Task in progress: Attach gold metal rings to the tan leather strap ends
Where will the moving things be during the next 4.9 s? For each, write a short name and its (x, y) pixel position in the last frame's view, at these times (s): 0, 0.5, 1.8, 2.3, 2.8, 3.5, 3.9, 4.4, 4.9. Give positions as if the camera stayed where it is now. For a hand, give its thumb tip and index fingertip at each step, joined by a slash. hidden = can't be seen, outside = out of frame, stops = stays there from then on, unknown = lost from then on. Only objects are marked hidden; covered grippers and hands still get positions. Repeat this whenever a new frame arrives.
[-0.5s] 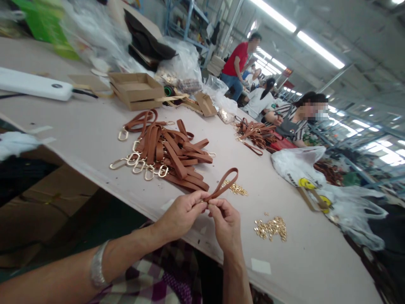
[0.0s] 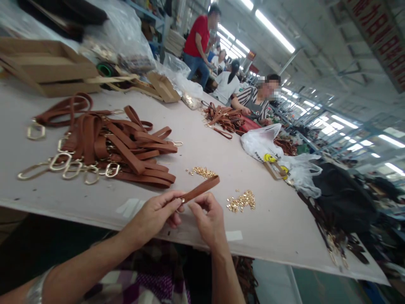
tan leather loop strap with gold clasp: hidden hidden hidden hidden (133, 155) (165, 166) (181, 178) (167, 163) (170, 168)
left hand: (183, 200)/(188, 194) (181, 197)/(187, 192) (178, 208)/(186, 205) (129, 165)/(145, 155) (123, 148)/(134, 146) (167, 169)/(168, 175) (178, 201)/(182, 191) (163, 182)/(166, 178) (163, 188)/(168, 182)
right hand: (198, 201)/(199, 203) (231, 200)/(226, 199) (188, 205)/(196, 198) unknown

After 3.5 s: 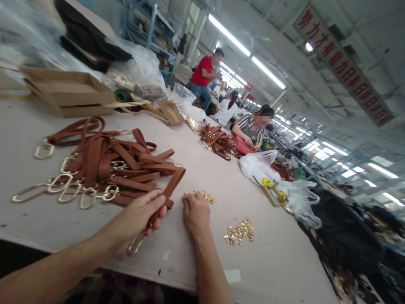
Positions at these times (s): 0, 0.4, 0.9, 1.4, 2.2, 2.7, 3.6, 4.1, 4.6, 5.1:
tan leather loop strap with gold clasp: (168, 193) (182, 206) (169, 189) (172, 194) (192, 211) (199, 218) (204, 228) (194, 217) (193, 217) (199, 225)
left hand: (170, 196)/(169, 202) (176, 232)/(181, 221) (163, 210)/(166, 205) (162, 216)/(167, 210) (179, 236)/(187, 229) (179, 239)/(191, 227) (180, 253)/(197, 243) (180, 233)/(186, 226) (184, 242)/(184, 237) (177, 245)/(181, 248)
right hand: (187, 199)/(184, 200) (187, 202)/(184, 201) (193, 204)/(190, 202) (188, 207)/(186, 209) (180, 234)/(179, 230) (182, 236)/(185, 237) (186, 244)/(189, 247) (228, 239)/(225, 232) (218, 241)/(218, 239) (191, 246)/(186, 250)

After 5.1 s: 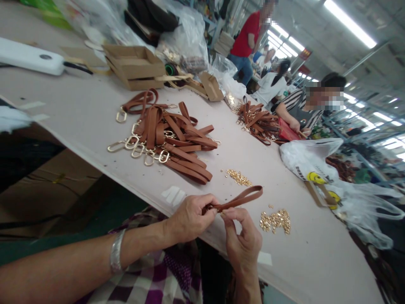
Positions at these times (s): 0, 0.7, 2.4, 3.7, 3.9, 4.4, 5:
tan leather loop strap with gold clasp: hidden hidden hidden (184, 142) (210, 181) (226, 199) (237, 210)
right hand: (228, 216)/(224, 218) (224, 218)/(232, 215) (230, 195)/(226, 186) (218, 214)/(217, 210) (216, 218)/(214, 215) (213, 223)/(212, 220) (217, 227)/(220, 228)

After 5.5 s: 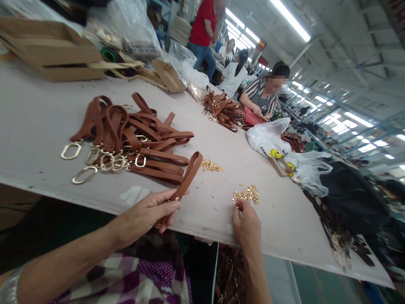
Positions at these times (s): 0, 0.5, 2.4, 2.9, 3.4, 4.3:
tan leather loop strap with gold clasp: (187, 180) (199, 188) (203, 194) hidden hidden hidden
left hand: (182, 202)/(185, 203) (184, 207)/(191, 204) (179, 214)/(187, 213) (108, 148)/(104, 146) (111, 144)/(99, 145) (101, 140)/(107, 143)
right hand: (236, 207)/(236, 202) (236, 203)/(233, 198) (191, 211)/(202, 204) unknown

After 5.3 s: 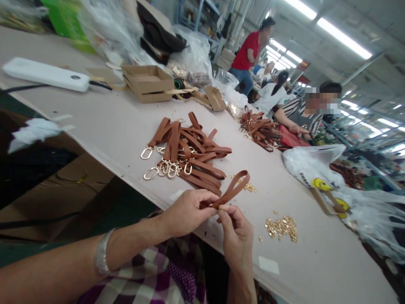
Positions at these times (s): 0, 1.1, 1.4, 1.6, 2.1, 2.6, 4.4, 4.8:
tan leather loop strap with gold clasp: (230, 191) (247, 216) (243, 207) (238, 210) (237, 206) (240, 211) hidden hidden
left hand: (219, 211)/(224, 209) (231, 231)/(232, 231) (230, 219)/(230, 230) (225, 219)/(227, 227) (223, 225)/(220, 222) (220, 220)/(220, 222) (180, 159)/(179, 157) (176, 159)/(176, 155)
right hand: (223, 211)/(218, 211) (264, 240)/(263, 232) (263, 240)/(259, 233) (263, 240)/(259, 234) (266, 237)/(262, 236) (230, 230)/(226, 225) unknown

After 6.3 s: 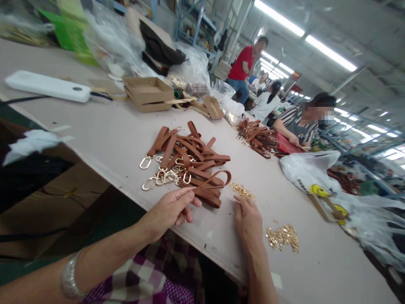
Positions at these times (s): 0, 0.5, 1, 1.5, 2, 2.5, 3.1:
tan leather loop strap with gold clasp: (210, 183) (210, 189) (222, 200) (235, 210) (229, 204) (236, 210) (241, 215)
left hand: (196, 192)/(199, 198) (205, 206)/(211, 199) (210, 218)/(218, 215) (218, 229)/(226, 222) (218, 215)/(221, 213) (222, 226)/(221, 224) (214, 224)/(219, 225)
right hand: (237, 203)/(234, 198) (226, 208)/(224, 205) (212, 220)/(210, 220) (220, 225)/(224, 230) (273, 239)/(266, 231) (271, 237)/(268, 234) (228, 236)/(223, 238)

